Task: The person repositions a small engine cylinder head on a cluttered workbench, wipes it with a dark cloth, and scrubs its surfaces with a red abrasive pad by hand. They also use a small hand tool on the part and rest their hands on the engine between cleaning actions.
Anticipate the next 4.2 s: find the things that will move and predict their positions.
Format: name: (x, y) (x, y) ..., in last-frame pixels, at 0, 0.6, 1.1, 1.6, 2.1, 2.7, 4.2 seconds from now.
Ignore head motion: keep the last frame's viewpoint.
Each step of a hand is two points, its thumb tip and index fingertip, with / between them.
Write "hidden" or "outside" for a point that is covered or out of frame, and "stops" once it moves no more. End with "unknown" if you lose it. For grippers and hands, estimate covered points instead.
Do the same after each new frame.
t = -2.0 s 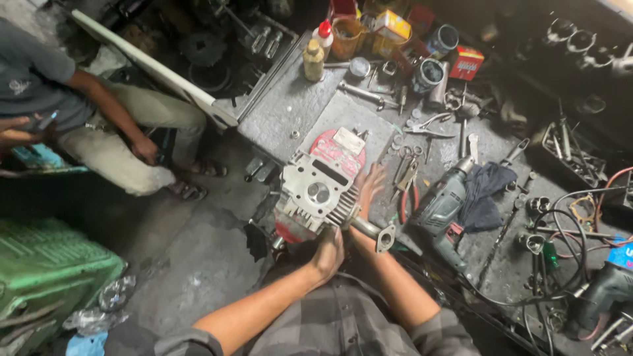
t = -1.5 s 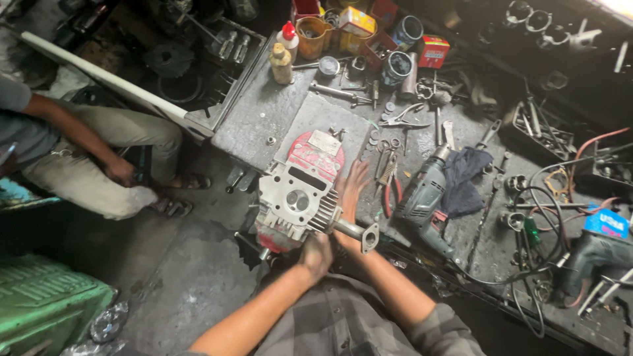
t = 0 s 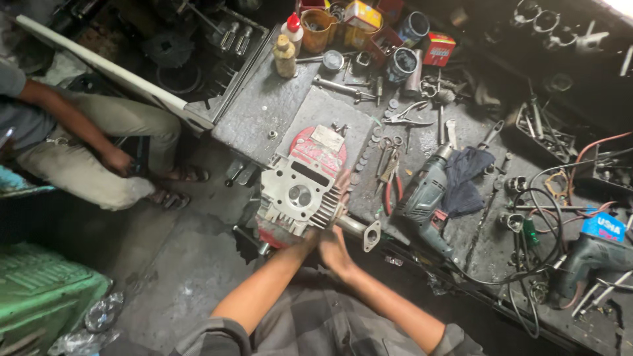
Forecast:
steel engine valve: (305, 198) (299, 202) (297, 200) (298, 201) (293, 200) (287, 197) (294, 194)
left hand: (316, 204)/(334, 200) (313, 215)/(328, 212) (315, 217)/(330, 215) (313, 209)/(329, 204) (313, 204)/(328, 194) (314, 207)/(326, 193) (309, 212)/(322, 204)
right hand: (318, 213)/(316, 194) (319, 193)/(347, 173) (314, 194)/(340, 171) (324, 200)/(339, 178) (317, 204)/(336, 179) (315, 198)/(331, 175) (314, 187)/(346, 166)

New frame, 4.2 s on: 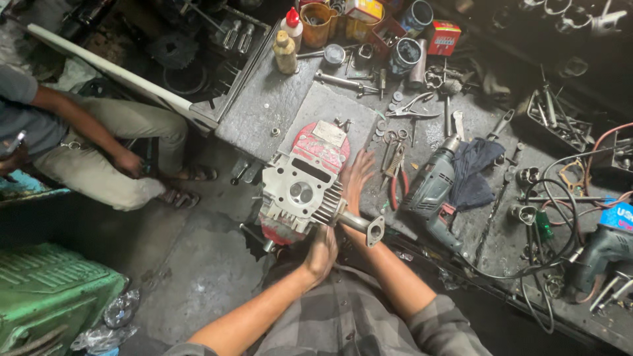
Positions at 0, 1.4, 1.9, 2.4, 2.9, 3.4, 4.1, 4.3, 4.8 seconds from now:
left hand: (322, 214)/(336, 205) (324, 210)/(338, 203) (329, 209)/(345, 204) (330, 203)/(347, 198) (325, 205)/(342, 202) (326, 204)/(342, 201) (325, 210)/(339, 207) (329, 204)/(345, 202) (331, 205)/(346, 204)
right hand: (326, 186)/(361, 162) (346, 185)/(367, 161) (337, 194)/(354, 168) (330, 205)/(346, 178) (321, 214)/(325, 192) (327, 206)/(342, 182) (336, 182)/(359, 157) (326, 212)/(328, 188) (328, 208)/(339, 184)

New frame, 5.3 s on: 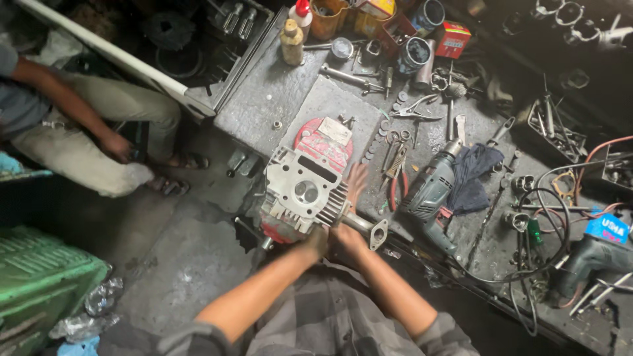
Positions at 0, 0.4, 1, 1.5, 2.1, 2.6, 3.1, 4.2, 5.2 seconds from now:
left hand: (329, 203)/(344, 204) (330, 198)/(345, 200) (331, 208)/(345, 210) (328, 206)/(342, 208) (334, 203)/(350, 207) (331, 199)/(347, 203) (336, 199)/(354, 206) (333, 212)/(345, 207) (334, 219)/(347, 198)
right hand: (326, 199)/(341, 174) (325, 205)/(339, 179) (337, 180)/(363, 159) (333, 191)/(359, 166) (328, 210)/(324, 194) (323, 207)/(327, 183) (326, 202)/(329, 180) (336, 193)/(334, 183) (328, 203)/(348, 175)

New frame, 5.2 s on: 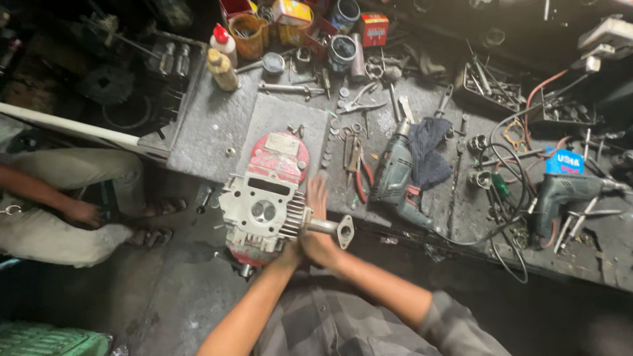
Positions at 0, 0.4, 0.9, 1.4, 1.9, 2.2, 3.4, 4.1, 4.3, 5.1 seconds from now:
steel engine valve: (268, 212) (271, 209) (276, 208) (274, 209) (272, 211) (272, 211) (277, 207) (277, 208) (279, 209) (292, 207)
left hand: (312, 225)/(318, 202) (297, 213)/(309, 197) (298, 208)/(312, 190) (298, 202)/(311, 184) (292, 205)/(310, 187) (295, 212)/(308, 195) (299, 221)/(302, 207) (299, 209)/(308, 198) (301, 222)/(307, 213) (307, 212)/(316, 203)
right hand: (297, 212)/(309, 180) (299, 195)/(318, 166) (298, 211)/(308, 184) (294, 212)/(309, 181) (295, 206)/(306, 177) (299, 193)/(316, 167) (306, 184)/(327, 162) (297, 213)/(307, 185) (306, 190)/(324, 166) (302, 219)/(297, 197)

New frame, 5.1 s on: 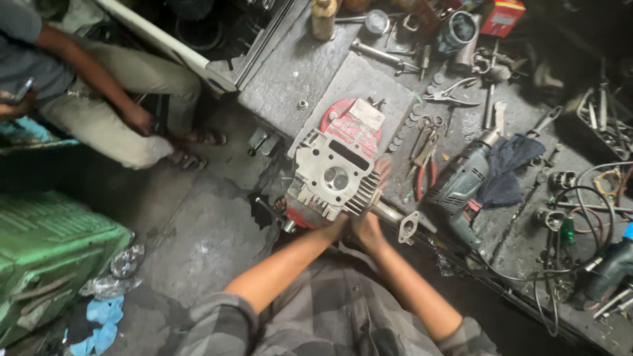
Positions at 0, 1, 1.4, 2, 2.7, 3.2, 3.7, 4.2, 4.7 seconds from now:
thin metal rod tool: hidden hidden hidden hidden hidden hidden hidden (411, 236) (398, 68)
left hand: (353, 191)/(363, 184) (352, 207)/(360, 203) (354, 206)/(363, 202) (351, 201)/(359, 197) (355, 195)/(366, 192) (359, 202)/(371, 200) (320, 241)/(328, 241) (291, 244)/(285, 240) (292, 260)/(296, 251)
right hand: (348, 196)/(350, 173) (348, 204)/(353, 181) (346, 214)/(346, 195) (369, 174)/(385, 156) (351, 203)/(350, 188) (355, 201)/(369, 173) (351, 248)/(343, 232) (379, 229)/(381, 227) (429, 144)/(429, 134)

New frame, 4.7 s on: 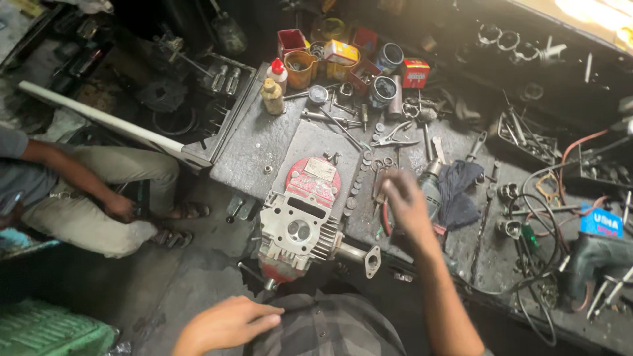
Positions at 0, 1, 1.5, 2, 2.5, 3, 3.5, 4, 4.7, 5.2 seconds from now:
dark blue cloth: (459, 193) (459, 193) (459, 193) (452, 189) (470, 228) (428, 247) (415, 266) outside outside outside
steel engine valve: (304, 232) hidden hidden hidden (349, 311) (364, 329) (379, 346) outside (402, 345) (421, 350)
left hand: (278, 320)/(282, 311) (285, 237)/(294, 216) (267, 227)/(272, 206) (219, 301)/(224, 272) (344, 323)/(352, 298) (433, 273)/(421, 263) (410, 287)/(398, 276) outside/(370, 349) outside outside
right hand: (381, 185)/(380, 177) (334, 230)/(312, 228) (324, 229)/(309, 223) (430, 198)/(436, 200) (509, 237)/(474, 226) (420, 250)/(397, 247) (415, 249)/(389, 240) (371, 321)/(353, 329) (415, 349)/(389, 337) (435, 351)/(418, 343)

